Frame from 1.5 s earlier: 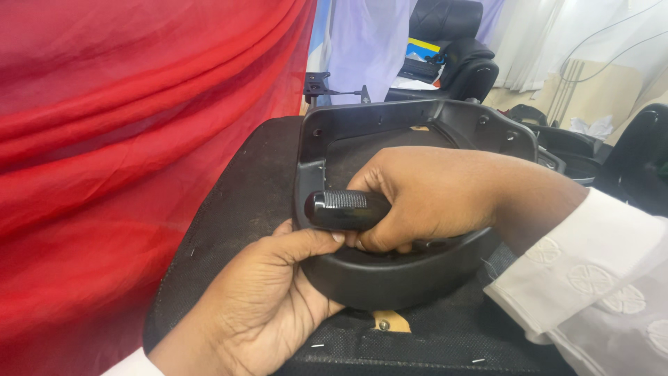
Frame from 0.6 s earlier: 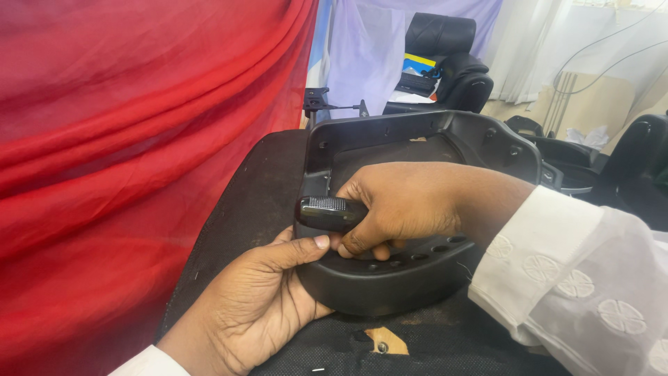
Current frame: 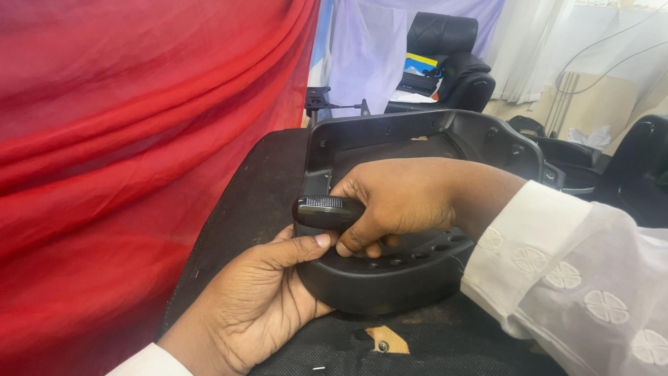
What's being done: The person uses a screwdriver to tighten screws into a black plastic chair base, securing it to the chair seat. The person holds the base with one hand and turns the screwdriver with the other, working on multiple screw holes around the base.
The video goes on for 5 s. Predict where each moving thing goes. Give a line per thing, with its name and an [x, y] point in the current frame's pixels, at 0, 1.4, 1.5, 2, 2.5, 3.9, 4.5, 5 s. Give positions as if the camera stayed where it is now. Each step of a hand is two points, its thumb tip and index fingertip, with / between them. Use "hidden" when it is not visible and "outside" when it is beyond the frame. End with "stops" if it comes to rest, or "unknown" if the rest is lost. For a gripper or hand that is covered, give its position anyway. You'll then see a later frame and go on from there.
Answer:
black-handled screwdriver: [342, 213] [340, 215] [337, 214] [337, 217] [339, 220] [363, 110] [365, 109] [365, 97]
left hand: [322, 234]/[348, 219] [328, 237]/[349, 222] [327, 239]/[347, 220] [333, 245]/[345, 217] [327, 242]/[350, 220] [327, 239]/[332, 230] [325, 239]/[329, 231] [326, 239]/[339, 222]
right hand: [344, 254]/[343, 253] [348, 256]/[341, 247] [346, 258]/[341, 247] [349, 261]/[357, 249] [345, 253]/[348, 248] [382, 45]/[341, 34] [381, 48]/[341, 36] [343, 85]/outside

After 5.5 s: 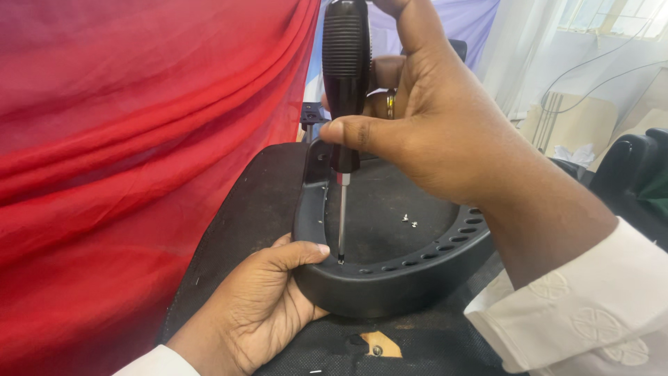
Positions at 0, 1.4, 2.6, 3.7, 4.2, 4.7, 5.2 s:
right hand: [334, 130]/outside [338, 126]/outside [340, 132]/outside [337, 128]/outside [330, 130]/[366, 2] [348, 133]/[368, 3] [335, 139]/[337, 1]

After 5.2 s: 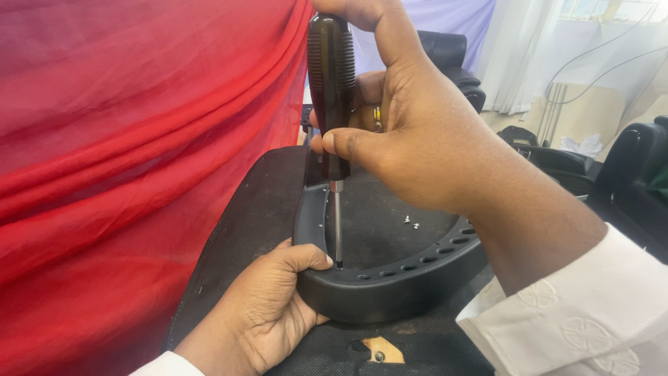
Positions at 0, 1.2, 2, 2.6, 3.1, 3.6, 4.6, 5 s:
right hand: [330, 144]/[325, 7] [314, 152]/outside [331, 145]/[331, 3] [317, 157]/[331, 0] [319, 156]/[326, 4] [321, 156]/[331, 6] [313, 153]/outside [330, 134]/outside

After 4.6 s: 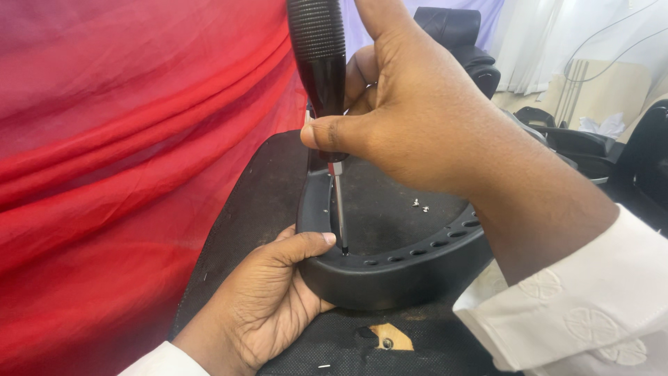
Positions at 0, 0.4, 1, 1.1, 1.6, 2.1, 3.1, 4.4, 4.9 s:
black-handled screwdriver: [329, 102] [333, 92] [336, 95] [339, 95] [326, 101] [332, 92] [329, 90] [343, 98] [335, 100]
right hand: [315, 135]/outside [332, 115]/outside [330, 121]/outside [326, 124]/outside [318, 131]/outside [317, 120]/outside [315, 116]/outside [325, 132]/outside [315, 132]/outside

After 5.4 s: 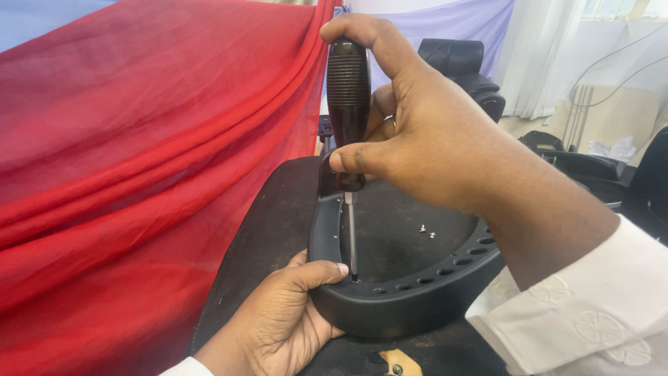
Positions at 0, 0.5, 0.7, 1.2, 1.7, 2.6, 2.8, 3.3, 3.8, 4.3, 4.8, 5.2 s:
black-handled screwdriver: [350, 134] [347, 135] [347, 138] [353, 137] [366, 147] [357, 131] [352, 131] [354, 131] [346, 130] [372, 128] [409, 145] [411, 206]
black plastic chair base: [405, 301] [404, 301] [405, 302] [404, 301] [404, 300] [404, 300] [405, 296] [400, 276] [399, 282] [402, 277] [401, 279] [399, 283]
small silver screw: [355, 281] [353, 282] [354, 283] [354, 281] [355, 282] [353, 282] [354, 280] [348, 257] [348, 266] [346, 261] [340, 260] [340, 260]
left hand: [341, 262]/[349, 247] [342, 266]/[345, 250] [345, 267]/[350, 250] [343, 265]/[346, 246] [344, 263]/[346, 250] [343, 265]/[340, 250] [342, 263]/[344, 248] [335, 241]/[348, 247] [335, 251]/[342, 248] [333, 244]/[355, 244] [329, 246]/[350, 250] [324, 246]/[338, 249]
right hand: [339, 167]/[326, 38] [340, 166]/[320, 35] [336, 170]/[326, 45] [341, 170]/[338, 40] [362, 130]/[358, 34] [348, 154]/[338, 32] [340, 154]/[336, 23] [355, 134]/[361, 16] [331, 155]/[334, 22] [365, 124]/[397, 32] [419, 174]/[424, 158] [426, 229]/[424, 211]

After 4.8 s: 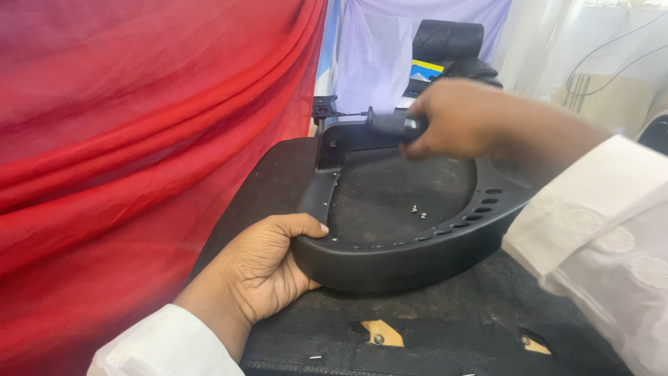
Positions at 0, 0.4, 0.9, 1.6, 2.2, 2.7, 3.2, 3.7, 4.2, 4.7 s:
black-handled screwdriver: [405, 125] [405, 188] [409, 184] [405, 183] [404, 187] [407, 179] stops
black plastic chair base: [392, 259] [390, 263] [382, 263] [385, 271] [383, 275] [383, 273] stops
left hand: [321, 226]/[342, 230] [316, 225]/[331, 229] [308, 214]/[324, 223] [426, 235]/[415, 249] [432, 238]/[428, 250] [433, 239]/[427, 251] [431, 241]/[426, 257] [436, 240]/[436, 251] [445, 244]/[442, 258] [442, 241]/[439, 257]
right hand: [414, 155]/[419, 139] [418, 211]/[417, 194] [418, 207]/[416, 192] [416, 207]/[414, 189] [420, 208]/[417, 189] [423, 201]/[419, 180] [419, 203]/[417, 183] [416, 193]/[415, 180] [418, 200]/[415, 181] [419, 199]/[415, 182]

